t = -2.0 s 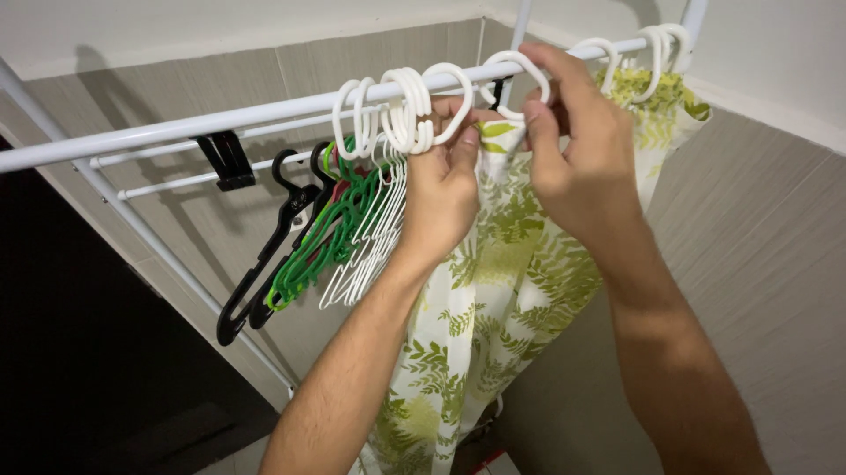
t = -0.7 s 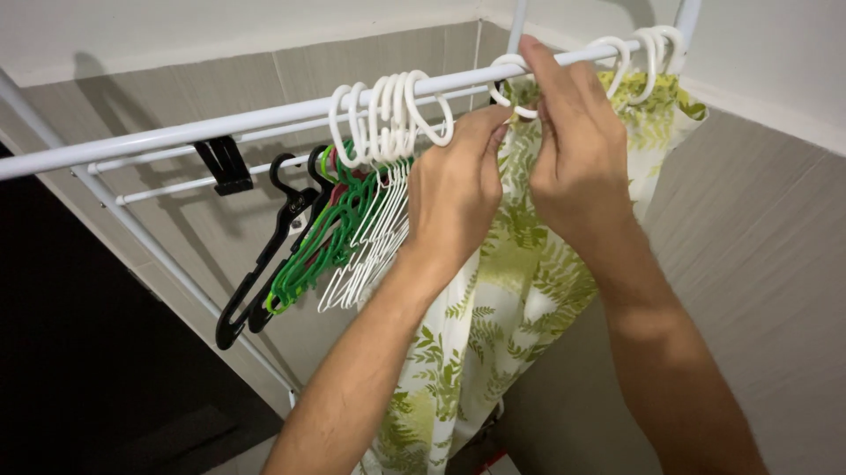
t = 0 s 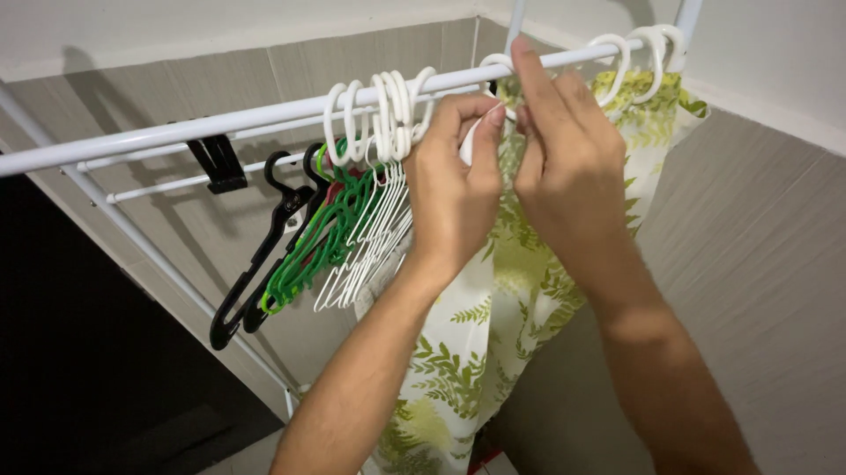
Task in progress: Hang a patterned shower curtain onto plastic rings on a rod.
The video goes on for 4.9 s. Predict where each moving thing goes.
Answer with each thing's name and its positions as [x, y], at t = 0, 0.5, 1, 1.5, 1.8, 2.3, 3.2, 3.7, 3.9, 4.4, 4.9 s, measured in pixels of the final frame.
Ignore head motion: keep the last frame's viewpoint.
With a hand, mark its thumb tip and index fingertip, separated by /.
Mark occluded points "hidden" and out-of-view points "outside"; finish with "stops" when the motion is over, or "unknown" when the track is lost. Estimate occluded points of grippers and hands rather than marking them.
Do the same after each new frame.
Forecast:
green leaf-patterned shower curtain: [489, 293] [486, 290] [485, 292] [477, 293] [477, 291] [486, 295] [494, 290] [490, 289] [490, 290] [495, 291] [508, 296]
white plastic curtain ring: [501, 83] [509, 83] [544, 78] [534, 79] [534, 79] [534, 79] [534, 79] [534, 79] [581, 65] [630, 58] [566, 77]
white plastic curtain ring: [422, 104] [422, 104] [422, 104] [481, 98] [500, 96] [500, 104] [548, 90] [548, 84] [553, 81] [596, 66] [550, 89]
left hand: [494, 115]/[493, 105] [477, 152]/[482, 118] [474, 174]/[476, 166] [453, 166]/[456, 155] [470, 163]/[472, 151] [488, 149]/[473, 135] [485, 142]/[490, 130] [470, 137]/[477, 129] [485, 163]/[487, 155] [479, 203]/[480, 199] [497, 160]/[496, 144]
right hand: [536, 110]/[525, 51] [523, 133]/[512, 98] [543, 132]/[533, 111] [498, 122]/[499, 112] [520, 109]/[529, 89] [511, 127]/[521, 86] [550, 105]/[548, 91] [548, 94]/[537, 98] [565, 84]/[549, 90] [611, 73]/[593, 82] [552, 102]/[546, 87]

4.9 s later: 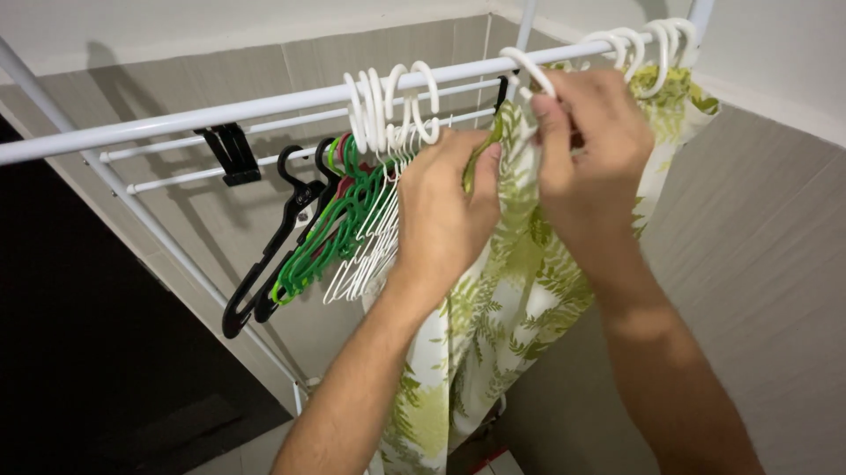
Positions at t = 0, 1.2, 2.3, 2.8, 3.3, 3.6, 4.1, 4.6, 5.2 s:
green leaf-patterned shower curtain: [500, 290] [473, 287] [471, 291] [471, 291] [463, 291] stops
white plastic curtain ring: [529, 77] [523, 83] [473, 89] [467, 91] [447, 91] [449, 96] stops
left hand: [491, 152]/[490, 136] [412, 152]/[427, 165] [456, 132]/[457, 116] [442, 115]/[451, 96] [445, 108]/[453, 96] [444, 112]/[455, 108] [437, 106]/[457, 105] [432, 143]/[443, 107] [431, 162]/[432, 148]
right hand: [546, 93]/[540, 78] [550, 87]/[533, 62] [503, 100]/[496, 67] [499, 90]/[479, 67] [476, 103]/[474, 69] [471, 111]/[477, 82] [462, 123]/[468, 95] [463, 122]/[474, 102] [473, 111]/[477, 84]

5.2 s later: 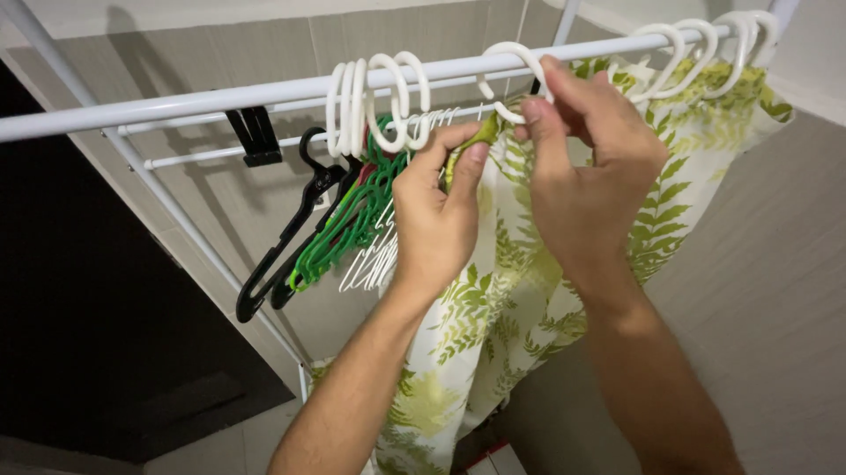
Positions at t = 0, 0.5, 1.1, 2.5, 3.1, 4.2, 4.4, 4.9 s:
white plastic curtain ring: [513, 82] [516, 83] [535, 75] [610, 58] stops
white plastic curtain ring: [414, 100] [414, 100] [414, 100] [510, 63] [518, 71] [514, 70] stops
left hand: [483, 149]/[484, 134] [487, 117]/[487, 91] [499, 140]/[488, 96] [452, 192]/[487, 147] [444, 190]/[435, 193] [509, 128]/[515, 101] [518, 122]/[514, 105] [504, 114]/[501, 114]
right hand: [535, 96]/[544, 67] [554, 95]/[544, 61] [543, 97]/[558, 80] [513, 100]/[522, 95] [541, 103]/[533, 100] [516, 140]/[527, 118] [534, 118]/[542, 109] [541, 103]/[539, 128]

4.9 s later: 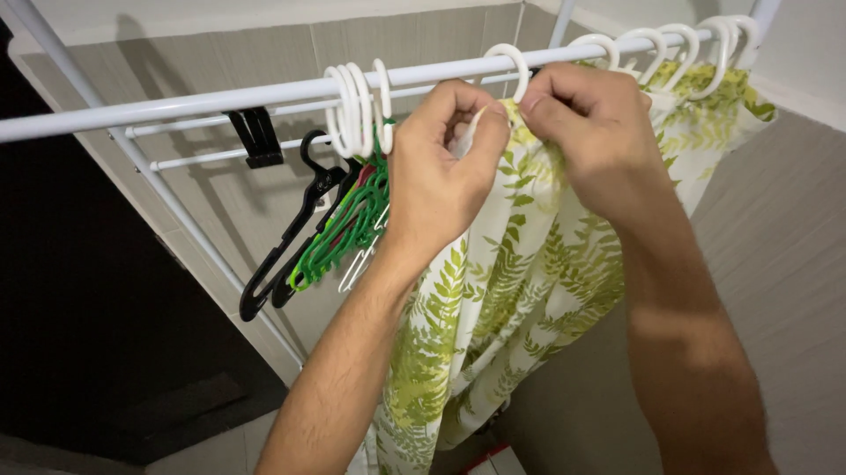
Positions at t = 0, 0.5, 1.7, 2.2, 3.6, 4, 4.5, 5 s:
green leaf-patterned shower curtain: [505, 284] [503, 288] [487, 287] stops
white plastic curtain ring: [501, 75] [496, 77] [556, 61] stops
white plastic curtain ring: [382, 106] [382, 106] [382, 106] [382, 106] [469, 75] [481, 75] [470, 75] [462, 77]
left hand: [497, 115]/[494, 115] [482, 111]/[481, 82] [448, 168]/[446, 171] [433, 178]/[433, 171] [460, 154]/[463, 139] [470, 120]/[476, 99] [463, 109]/[459, 116] [457, 103]/[457, 86]
right hand: [533, 103]/[532, 128] [514, 106]/[515, 92] [492, 124]/[474, 108] [495, 116]/[486, 116] [482, 105]/[478, 87] [498, 116]/[479, 105] [513, 103]/[511, 94] [494, 91]/[487, 77]

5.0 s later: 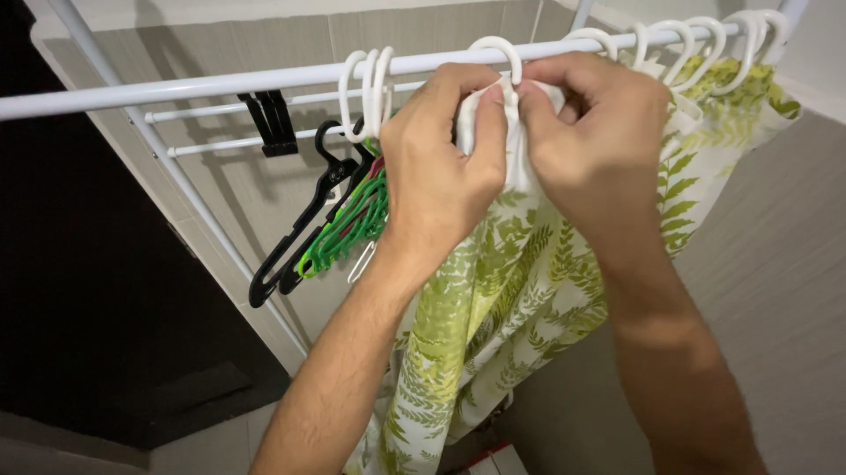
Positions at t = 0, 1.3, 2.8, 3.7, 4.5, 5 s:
green leaf-patterned shower curtain: [513, 284] [497, 287] [480, 282] [497, 285] stops
white plastic curtain ring: [494, 69] [562, 79] stops
white plastic curtain ring: [382, 92] [382, 92] [460, 66] [508, 78] [500, 79] [491, 75]
left hand: [487, 95]/[489, 79] [435, 164]/[427, 148] [466, 167]/[468, 158] [480, 119]/[480, 96] [473, 115]/[471, 103] [487, 102]/[488, 92]
right hand: [526, 84]/[519, 70] [489, 108]/[472, 93] [475, 110]/[474, 102] [536, 89]/[523, 103] [532, 73]/[519, 120] [510, 91]/[505, 110]

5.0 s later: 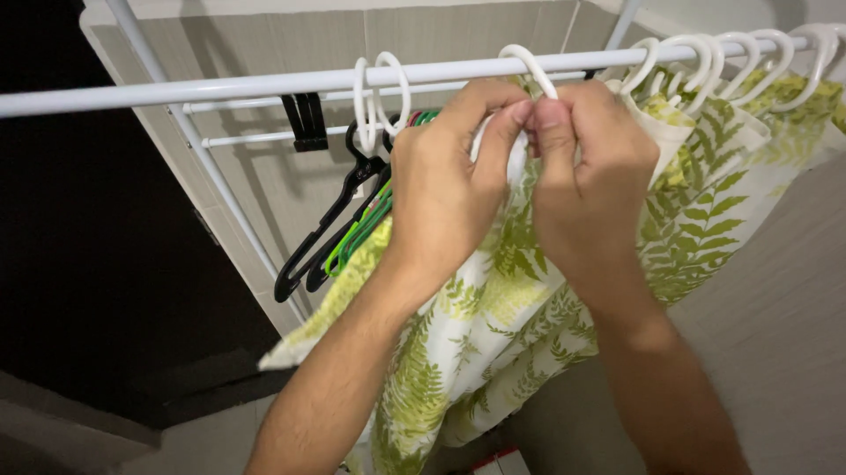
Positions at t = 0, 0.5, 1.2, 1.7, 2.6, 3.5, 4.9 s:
green leaf-patterned shower curtain: [518, 290] [505, 289] [496, 297] [488, 297] [496, 302] [506, 304] [434, 308]
white plastic curtain ring: [391, 92] [391, 92] [391, 92] [488, 100] [504, 98] [488, 90] [478, 86]
white plastic curtain ring: [364, 104] [364, 104] [364, 104] [364, 104] [364, 104] [364, 104] [327, 108]
left hand: [522, 105]/[524, 96] [482, 164]/[468, 107] [438, 178]/[467, 161] [410, 230]/[444, 182] [461, 132]/[463, 117] [475, 121]/[476, 113] [333, 220]/[346, 125]
right hand: [547, 96]/[540, 115] [506, 136]/[489, 95] [439, 158]/[448, 119] [511, 120]/[504, 118] [522, 112]/[514, 112] [501, 119]/[513, 121] [336, 155]/[340, 118]

